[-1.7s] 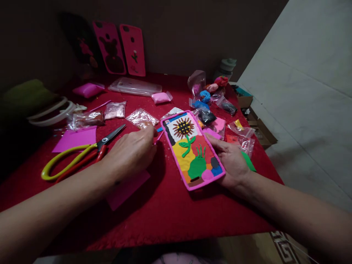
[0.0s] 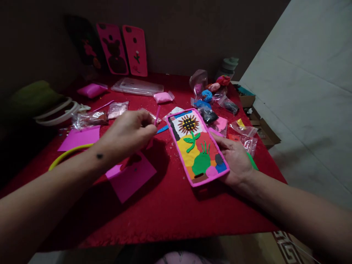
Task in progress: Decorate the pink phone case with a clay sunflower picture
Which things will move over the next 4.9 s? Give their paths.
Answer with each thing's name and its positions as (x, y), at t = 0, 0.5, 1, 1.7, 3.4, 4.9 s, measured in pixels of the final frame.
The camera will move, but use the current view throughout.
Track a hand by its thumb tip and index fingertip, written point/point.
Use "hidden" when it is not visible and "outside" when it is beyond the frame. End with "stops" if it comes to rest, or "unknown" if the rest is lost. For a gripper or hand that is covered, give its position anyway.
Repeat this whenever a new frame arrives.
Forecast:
pink phone case with clay sunflower: (197, 147) (188, 152) (188, 154) (186, 156) (217, 132) (209, 141)
pink clay sculpting tool: (156, 122) (161, 128) (173, 139) (171, 146) (136, 143) (171, 158)
right hand: (206, 133)/(196, 136) (197, 139)/(197, 140) (197, 139)/(191, 136) (197, 142)/(198, 145) (228, 123)/(227, 121) (221, 125)/(219, 132)

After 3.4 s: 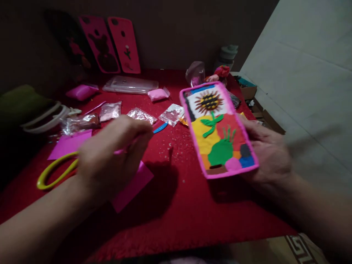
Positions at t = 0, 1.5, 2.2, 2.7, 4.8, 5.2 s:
pink phone case with clay sunflower: (218, 130) (209, 141) (208, 142) (207, 142) (192, 154) (192, 155)
pink clay sculpting tool: (121, 152) (168, 162) (168, 162) (168, 162) hidden hidden
blue plastic clay knife: (157, 130) (153, 136) (141, 124) (146, 128) hidden (181, 161)
left hand: (148, 136)/(153, 137) (143, 135)/(144, 138) (148, 122)/(152, 123) (151, 134)/(155, 131) unknown
right hand: (230, 119)/(228, 118) (222, 123)/(220, 130) (219, 125)/(216, 128) (217, 127)/(213, 128) (204, 135)/(210, 140) (205, 137)/(208, 140)

